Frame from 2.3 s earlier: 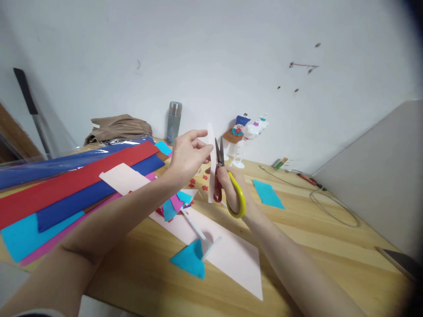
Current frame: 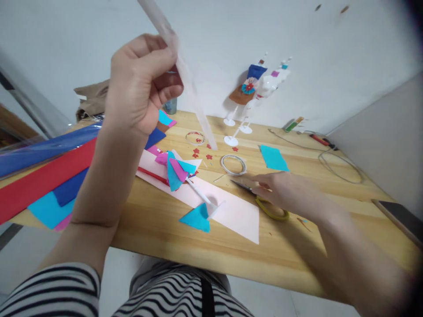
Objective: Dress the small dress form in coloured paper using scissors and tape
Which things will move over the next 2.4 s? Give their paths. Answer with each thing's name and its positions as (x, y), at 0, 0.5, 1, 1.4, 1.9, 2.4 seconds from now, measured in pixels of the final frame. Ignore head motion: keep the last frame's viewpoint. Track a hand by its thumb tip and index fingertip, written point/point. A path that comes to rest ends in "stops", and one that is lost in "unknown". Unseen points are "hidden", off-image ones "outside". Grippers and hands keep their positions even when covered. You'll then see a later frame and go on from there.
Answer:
pale pink paper strip: (180, 66) (176, 65) (140, 26) (143, 28) (159, 45) (186, 77)
small dress form in magenta and turquoise paper: (180, 172) (163, 172) (193, 122) (214, 131) (232, 134) (232, 134)
left hand: (178, 54)/(172, 52) (170, 47)/(167, 49) (133, 6)/outside (137, 4)/(131, 3) (159, 1)/(136, 18) (181, 37)/(178, 48)
right hand: (254, 187)/(251, 188) (184, 194)/(203, 194) (198, 160)/(208, 172) (195, 160)/(199, 166) unknown

